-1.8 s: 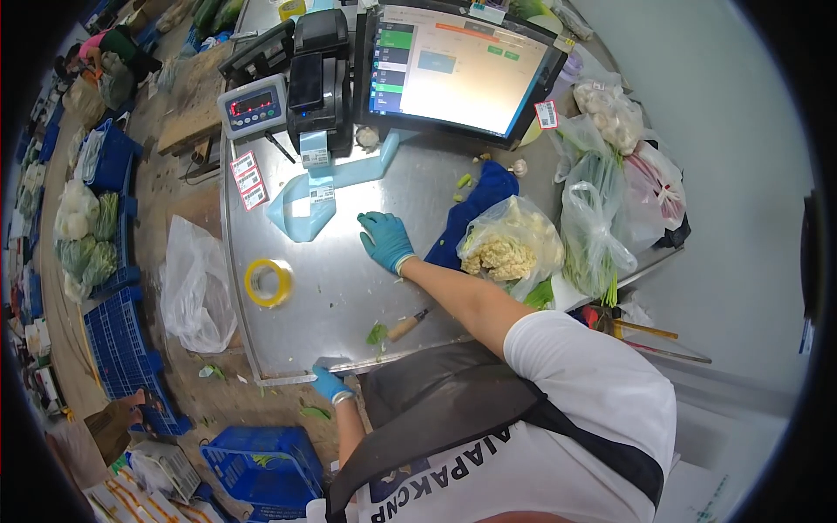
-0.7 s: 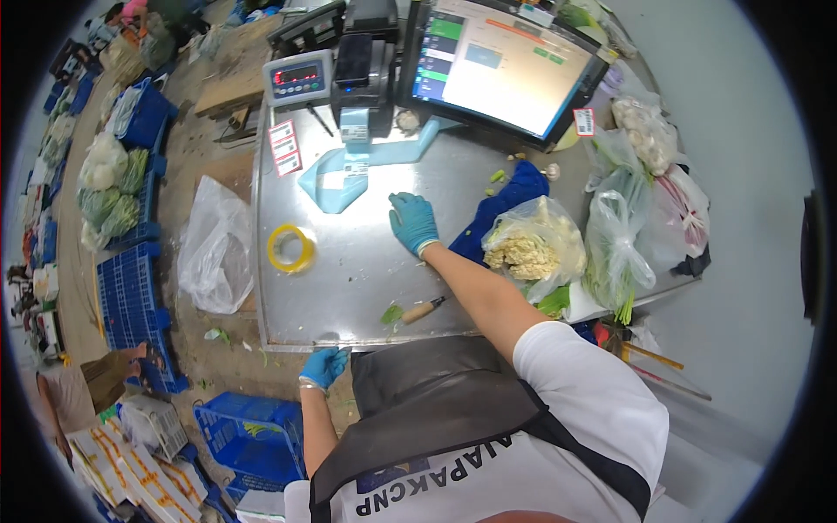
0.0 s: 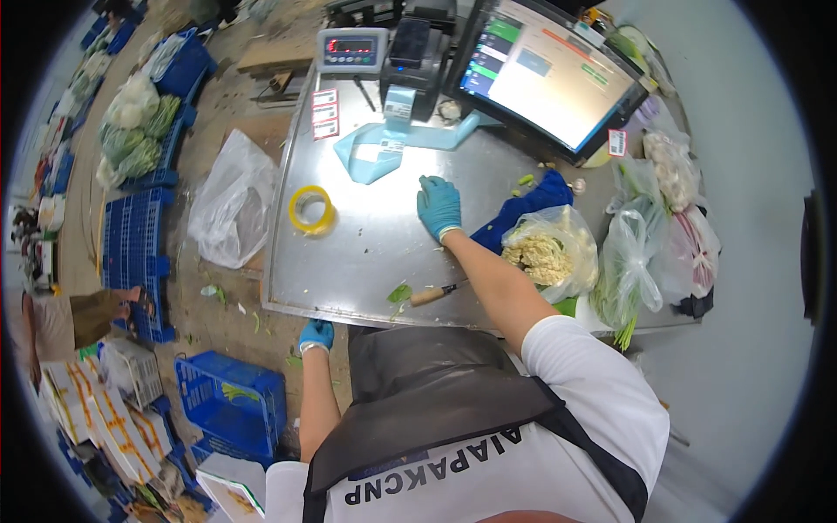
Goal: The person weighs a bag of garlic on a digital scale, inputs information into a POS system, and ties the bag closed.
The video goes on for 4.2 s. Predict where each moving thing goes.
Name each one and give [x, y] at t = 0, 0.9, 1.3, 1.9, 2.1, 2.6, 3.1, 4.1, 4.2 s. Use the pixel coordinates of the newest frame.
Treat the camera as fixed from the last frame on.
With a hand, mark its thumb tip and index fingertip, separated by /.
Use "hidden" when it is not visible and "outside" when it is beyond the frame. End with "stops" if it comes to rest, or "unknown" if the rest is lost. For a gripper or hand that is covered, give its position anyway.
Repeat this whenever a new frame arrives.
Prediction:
left hand: [317, 321]/[319, 314] [313, 322]/[310, 324] [312, 318]/[312, 321] [315, 320]/[312, 321] [317, 321]/[313, 323] [313, 310]/[310, 319] [303, 297]/[310, 308] [305, 318]/[305, 324] [306, 324]/[304, 329]
right hand: [421, 194]/[422, 180] [423, 194]/[423, 179] [423, 193]/[424, 179] [423, 193]/[423, 179] [423, 194]/[424, 181] [422, 194]/[421, 183] [440, 166]/[446, 170] [468, 33]/[482, 45] [469, 28]/[483, 40]

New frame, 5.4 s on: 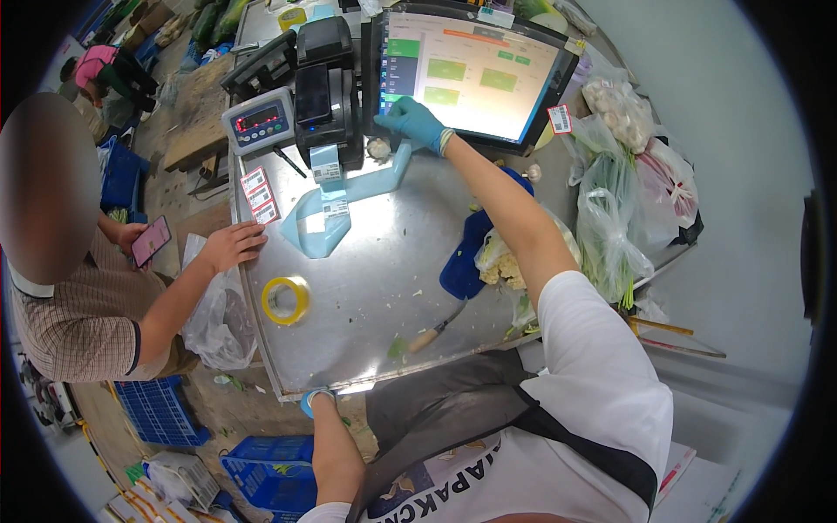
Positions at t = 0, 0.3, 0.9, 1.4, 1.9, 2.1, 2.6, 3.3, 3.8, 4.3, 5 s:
left hand: [324, 392]/[321, 394] [320, 384]/[321, 389] [317, 381]/[321, 386] [321, 379]/[324, 385] [324, 390]/[325, 396] [306, 379]/[315, 380] [308, 374]/[317, 376] [316, 387]/[320, 390] [316, 385]/[321, 389] [312, 381]/[319, 385] [318, 376]/[324, 386]
right hand: [375, 120]/[394, 123] [372, 82]/[383, 91] [372, 117]/[388, 119] [369, 91]/[384, 99] [360, 104]/[379, 108] [364, 89]/[380, 98] [362, 133]/[381, 136] [368, 75]/[386, 87] [361, 150]/[385, 150] [369, 97]/[387, 106] [381, 284]/[376, 267]

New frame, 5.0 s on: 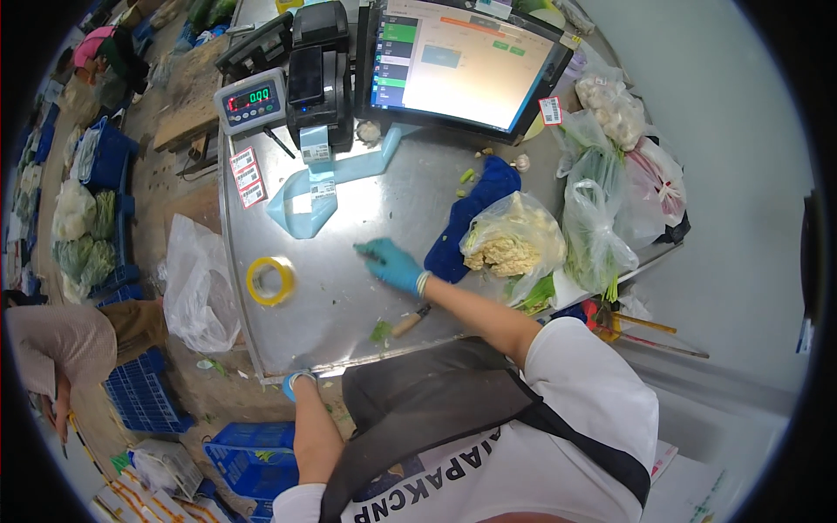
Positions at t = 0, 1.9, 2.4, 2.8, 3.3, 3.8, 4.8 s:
left hand: [300, 360]/[305, 370] [323, 359]/[315, 351] [294, 381]/[297, 372] [304, 389]/[307, 384] [314, 392]/[312, 383] [321, 369]/[315, 363] [311, 345]/[309, 352]
right hand: [366, 266]/[361, 249] [374, 289]/[374, 284] [375, 291]/[374, 287] [378, 283]/[370, 278] [379, 293]/[377, 282] [384, 298]/[379, 289] [390, 298]/[387, 293]

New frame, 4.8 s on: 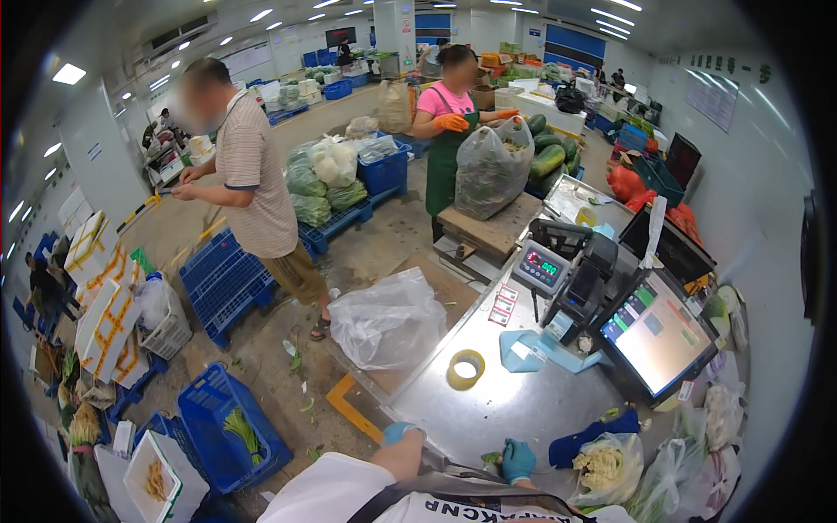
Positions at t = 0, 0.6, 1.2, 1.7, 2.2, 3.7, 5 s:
left hand: [410, 429]/[400, 432] [414, 433]/[416, 430] [410, 440]/[414, 435] [420, 434]/[413, 432] [412, 439]/[413, 432] [381, 442]/[377, 441] [383, 436]/[379, 440]
right hand: [509, 447]/[509, 444] [509, 446]/[509, 443] [509, 445]/[508, 442] [516, 447]/[515, 444] [509, 446]/[508, 443] [587, 359]/[593, 362] [584, 347]/[594, 352]

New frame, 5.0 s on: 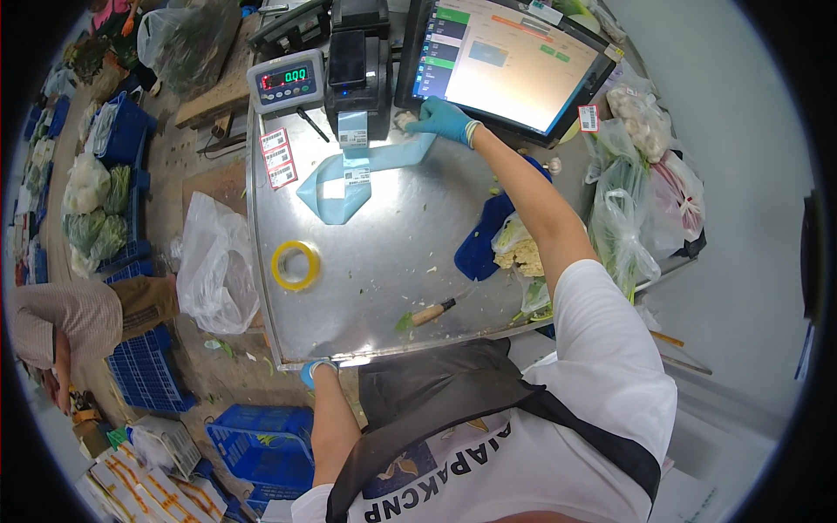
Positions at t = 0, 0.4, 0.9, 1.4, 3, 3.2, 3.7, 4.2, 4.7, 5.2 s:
left hand: [321, 355]/[323, 358] [312, 353]/[318, 354] [307, 348]/[315, 354] [305, 344]/[312, 353] [307, 341]/[315, 349] [306, 340]/[314, 347] [302, 347]/[309, 351] [310, 342]/[314, 347] [308, 372]/[319, 373] [339, 404]/[347, 398]
right hand: [408, 131]/[427, 124] [404, 117]/[423, 115] [405, 198]/[410, 195] [420, 224]/[418, 209] unknown

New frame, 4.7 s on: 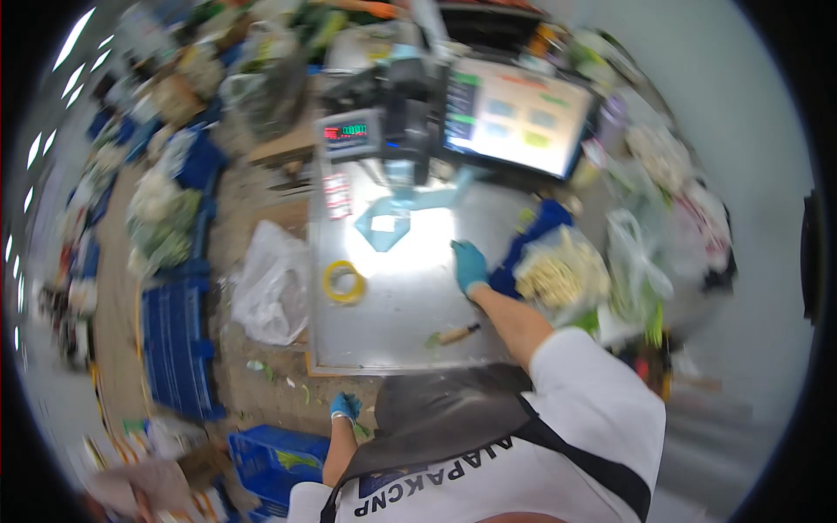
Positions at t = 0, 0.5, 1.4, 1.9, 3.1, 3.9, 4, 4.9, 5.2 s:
left hand: [340, 390]/[351, 393] [364, 427]/[373, 423] [355, 389]/[367, 385] [362, 406]/[372, 402] [364, 406]/[373, 402] [359, 406]/[367, 405] [354, 406]/[366, 404] [350, 401]/[360, 401] [357, 404]/[368, 402]
right hand: [461, 254]/[454, 244] [464, 247]/[460, 240] [466, 284]/[464, 283] [464, 282]/[461, 282] [461, 283]/[463, 283] [461, 287]/[455, 283] stops

